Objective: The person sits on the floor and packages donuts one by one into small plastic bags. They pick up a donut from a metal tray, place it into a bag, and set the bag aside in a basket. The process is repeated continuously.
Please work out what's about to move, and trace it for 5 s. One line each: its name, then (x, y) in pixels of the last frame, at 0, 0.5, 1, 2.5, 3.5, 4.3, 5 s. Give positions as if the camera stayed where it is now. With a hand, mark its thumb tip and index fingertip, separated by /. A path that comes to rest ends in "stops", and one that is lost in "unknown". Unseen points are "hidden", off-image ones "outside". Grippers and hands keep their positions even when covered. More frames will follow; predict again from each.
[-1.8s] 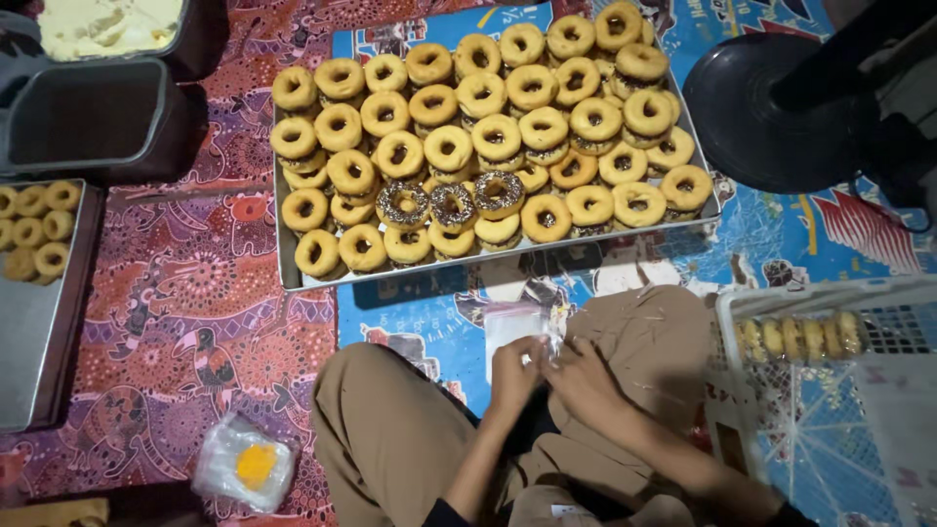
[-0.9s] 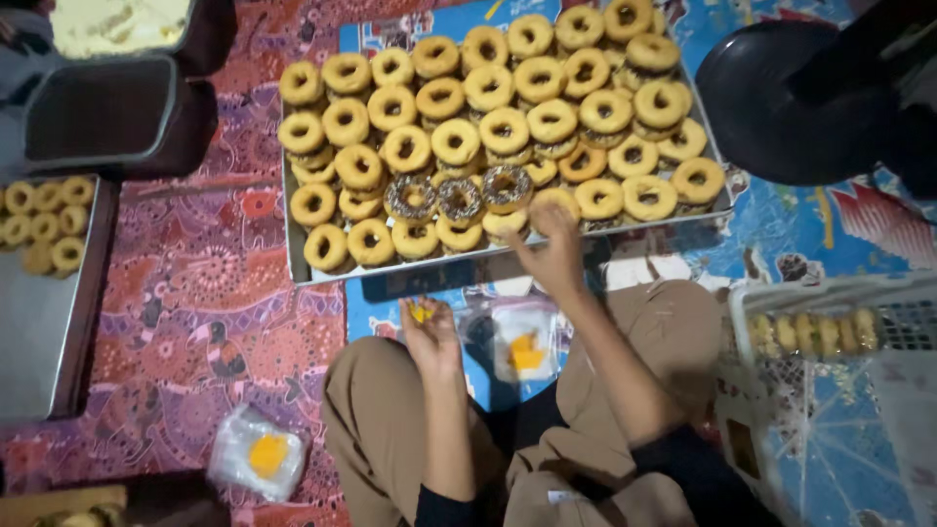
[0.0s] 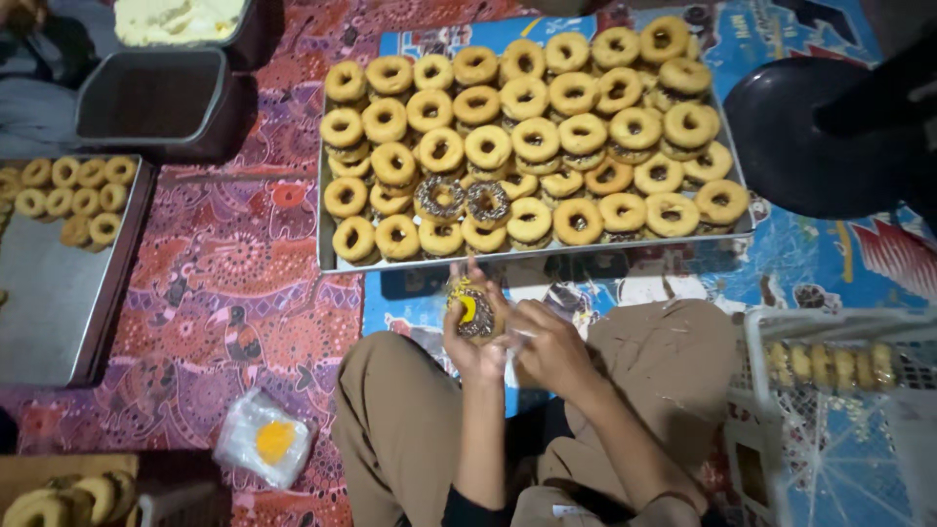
chocolate sprinkle donut: (473, 310) (501, 329) (541, 357) (427, 369) (455, 322) stops
clear bag with yellow logo: (468, 309) (491, 332) (536, 359) (427, 369) (455, 322) stops
clear bag with yellow logo: hidden hidden hidden hidden (520, 326) (421, 327) (375, 340)
left hand: (460, 302)/(462, 258) (485, 326)/(442, 304) (529, 379)/(527, 379) (408, 372)/(398, 371) (520, 340)/(528, 307) (381, 305)/(391, 302) (330, 333)/(348, 319)
right hand: (496, 336)/(495, 300) (509, 351)/(506, 337) (540, 391)/(534, 371) (495, 359)/(492, 354) (538, 362)/(528, 352) (467, 378)/(453, 344) (464, 238)/(501, 208)

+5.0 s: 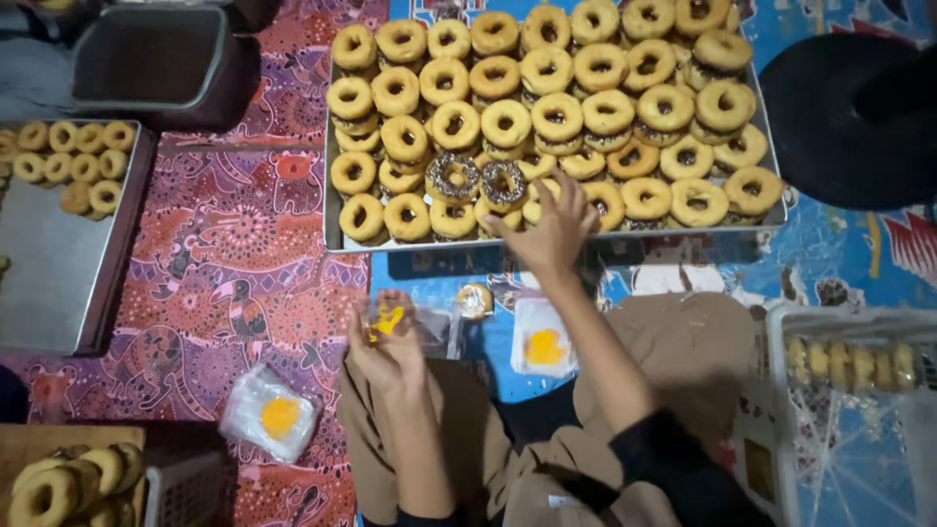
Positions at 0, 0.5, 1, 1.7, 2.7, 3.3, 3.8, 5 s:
chocolate sprinkle donut: (502, 181) (497, 323) (505, 312) hidden (480, 347) (452, 358) (424, 385) (472, 293)
clear bag with yellow logo: (395, 322) (452, 305) (495, 306) (564, 403) (480, 354) (453, 363) (424, 385) (472, 293)
left hand: (349, 313)/(367, 299) (419, 304)/(433, 275) (486, 312)/(475, 283) (572, 417)/(571, 414) (453, 290)/(455, 294) (417, 290)/(422, 297) (409, 396)/(404, 403) (368, 304)/(377, 303)
right hand: (493, 217)/(535, 187) (511, 360)/(518, 307) (515, 343)/(522, 317) (588, 438)/(576, 404) (511, 301)/(483, 287) (517, 332)/(522, 297) (489, 371)/(484, 378) (451, 247)/(481, 214)

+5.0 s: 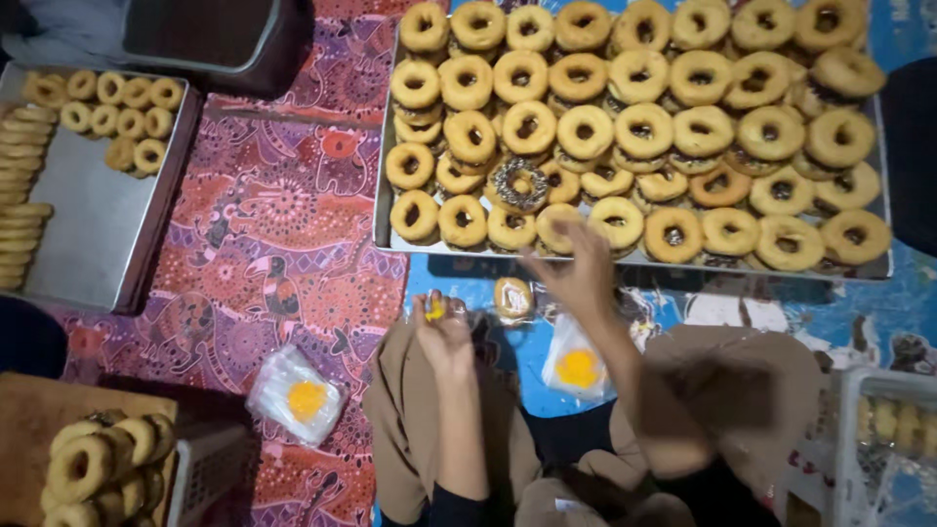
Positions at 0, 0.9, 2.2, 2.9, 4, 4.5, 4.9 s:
chocolate sprinkle donut: hidden hidden hidden hidden outside (848, 511) (871, 489)
chocolate sprinkle donut: (512, 299) (512, 299) (512, 299) (512, 299) outside (860, 501) (872, 479)
chocolate sprinkle donut: (518, 184) (562, 316) (668, 448) (483, 378) outside (869, 491) (871, 467)
clear bag with yellow logo: hidden hidden hidden hidden outside (848, 511) (871, 489)
clear bag with yellow logo: (512, 299) (512, 299) (512, 299) (512, 299) outside (860, 501) (872, 479)
clear bag with yellow logo: (439, 309) (549, 307) (681, 459) (483, 378) outside (868, 490) (871, 467)
left hand: (413, 297)/(423, 297) (544, 309)/(547, 258) (648, 473)/(658, 475) (454, 385)/(455, 383) outside/(769, 443) (550, 396)/(548, 368) (534, 384)/(535, 373)
right hand: (514, 254)/(549, 222) (586, 378)/(591, 315) (672, 406)/(674, 395) (502, 387)/(505, 396) outside (850, 485)/(873, 435) (590, 344)/(591, 326)

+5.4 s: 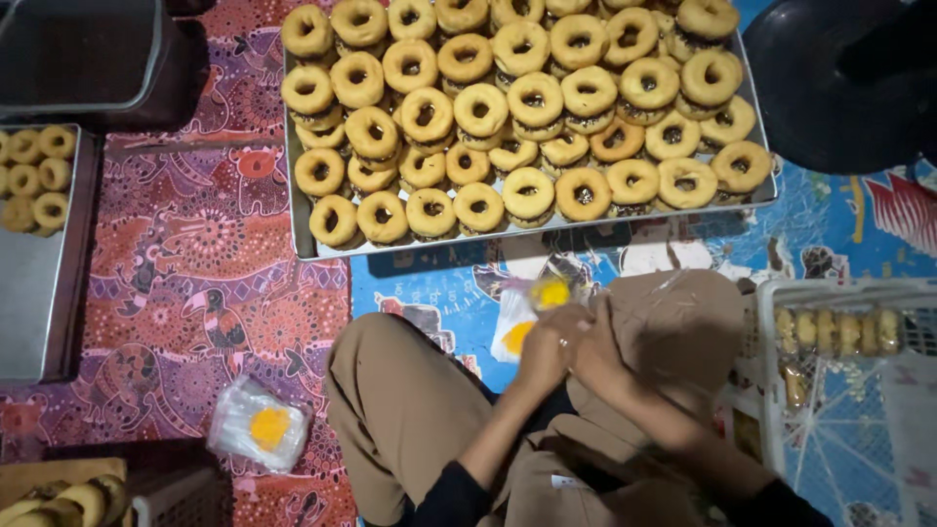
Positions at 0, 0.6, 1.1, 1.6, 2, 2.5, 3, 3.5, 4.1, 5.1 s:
golden donut with chocolate underside: (479, 206) (479, 206) (491, 239) (447, 310) (448, 309) (433, 321) (455, 334) (481, 350) (445, 378) (429, 292)
clear bag with yellow logo: (552, 296) (538, 307) (436, 311) (443, 308) (433, 303) (416, 312) (480, 340) (484, 351) (445, 380) (429, 294)
left hand: (576, 330)/(578, 320) (543, 303)/(540, 309) (394, 307)/(412, 299) (413, 309)/(411, 271) (396, 322)/(390, 269) (445, 343)/(424, 271) (466, 320)/(470, 301) (524, 410)/(515, 416) (412, 312)/(423, 319) (480, 309)/(485, 313)
right hand: (562, 337)/(558, 329) (516, 370)/(515, 318) (483, 271)/(498, 220) (462, 347)/(460, 274) (470, 347)/(501, 273) (473, 339)/(493, 290) (504, 354)/(460, 305) (548, 400)/(537, 381) (528, 351)/(505, 303) (499, 326)/(485, 317)

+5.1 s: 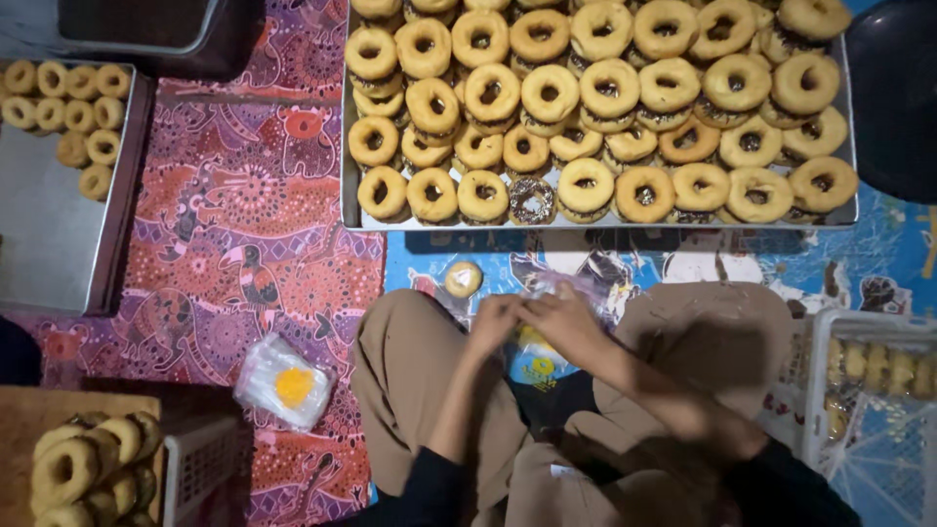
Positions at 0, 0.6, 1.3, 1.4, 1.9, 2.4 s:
golden donut with chocolate underside: (482, 195) (482, 195) (482, 195) (482, 195) (505, 201) (553, 248)
clear bag with yellow logo: (527, 325) (542, 285) (479, 283) (504, 271) (544, 261) (537, 263)
left hand: (521, 305)/(524, 309) (570, 330)/(575, 310) (451, 267)/(457, 258) (479, 253)/(489, 247) (519, 246)/(522, 235) (550, 244)/(558, 230)
right hand: (540, 325)/(527, 314) (558, 336)/(544, 305) (486, 231)/(477, 179) (492, 235)/(482, 184) (503, 226)/(511, 169) (537, 278)/(568, 219)

